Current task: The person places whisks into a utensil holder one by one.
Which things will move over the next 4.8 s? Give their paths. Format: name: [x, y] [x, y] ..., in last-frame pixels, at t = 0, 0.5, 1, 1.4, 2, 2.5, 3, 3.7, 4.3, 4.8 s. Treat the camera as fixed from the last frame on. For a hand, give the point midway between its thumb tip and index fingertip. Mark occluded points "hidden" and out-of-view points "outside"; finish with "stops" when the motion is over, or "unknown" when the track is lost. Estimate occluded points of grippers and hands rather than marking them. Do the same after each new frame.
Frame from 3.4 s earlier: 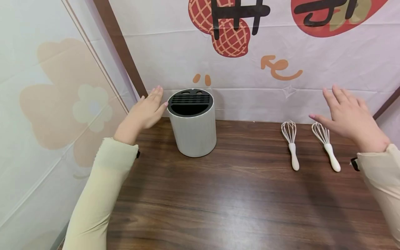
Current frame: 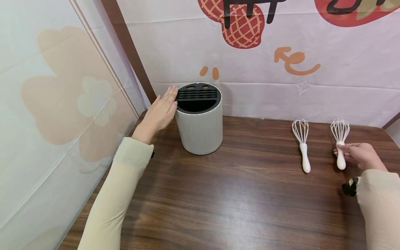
white cylindrical utensil holder with black top: [199, 120] [201, 119] [203, 119] [207, 119] hidden hidden hidden [230, 118] [237, 118] [242, 119]
white wire whisk: [340, 144] [339, 140] [337, 136] [337, 134] [334, 131] [330, 128] [327, 124] [323, 120] stops
right hand: [326, 146] [327, 142] [325, 138] [326, 136] [324, 132] [320, 130] [317, 126] [313, 123] [312, 121] [311, 120]

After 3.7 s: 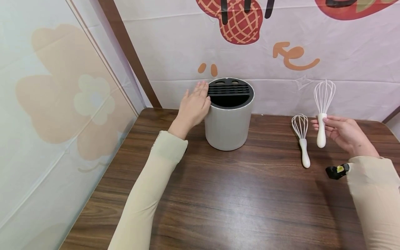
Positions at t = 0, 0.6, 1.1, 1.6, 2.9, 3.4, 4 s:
white cylindrical utensil holder with black top: [229, 115] [236, 115] [241, 116] [246, 116] [252, 117] hidden hidden
white wire whisk: [323, 116] [322, 114] [321, 114] [320, 112] [316, 105] [315, 103] [312, 99]
right hand: [312, 119] [311, 117] [310, 116] [309, 114] [305, 108] [303, 107] [301, 103]

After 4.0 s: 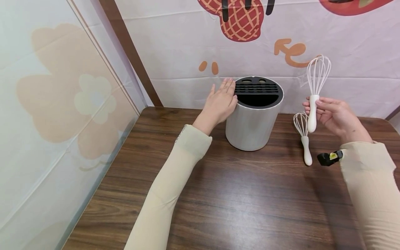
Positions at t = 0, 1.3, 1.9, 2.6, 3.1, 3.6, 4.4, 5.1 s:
white wire whisk: [314, 97] [316, 85] [312, 77] [299, 71] [290, 67] [281, 64] [272, 67] [270, 77]
right hand: [303, 101] [304, 91] [299, 83] [287, 77] [277, 72] [269, 70] [259, 73] [256, 75]

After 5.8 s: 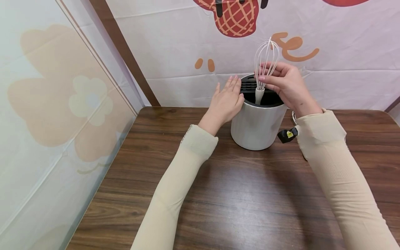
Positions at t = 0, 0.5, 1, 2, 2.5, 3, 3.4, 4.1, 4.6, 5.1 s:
white wire whisk: [262, 79] [263, 82] [261, 86] [253, 88] stops
right hand: [250, 71] [252, 72] [250, 73] [264, 68] [279, 69] [296, 72] [303, 85] [309, 97] [309, 110] [309, 116]

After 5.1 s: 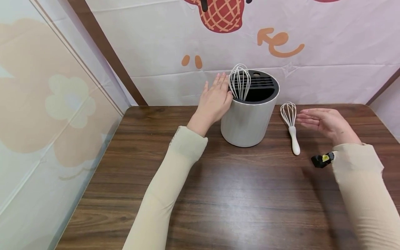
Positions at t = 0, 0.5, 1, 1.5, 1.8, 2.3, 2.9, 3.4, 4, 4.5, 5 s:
white wire whisk: [292, 128] [292, 128] [292, 128] [292, 128] [292, 128] [293, 129] [298, 129] [304, 127] [304, 129] [306, 127] [306, 119]
right hand: [295, 112] [293, 118] [292, 125] [288, 131] [283, 135] [280, 139] [287, 136] [291, 133] [291, 133] [293, 131] [291, 125]

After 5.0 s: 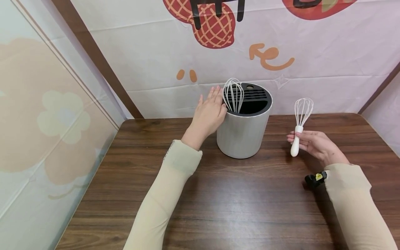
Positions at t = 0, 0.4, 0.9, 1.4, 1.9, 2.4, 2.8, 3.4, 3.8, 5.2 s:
white wire whisk: [299, 128] [298, 122] [299, 115] [299, 108] [296, 104] [293, 100] [292, 100] [293, 102] [292, 98] [289, 86]
right hand: [286, 134] [285, 128] [284, 122] [283, 116] [280, 113] [277, 108] [277, 104] [278, 102] [277, 97] [278, 81]

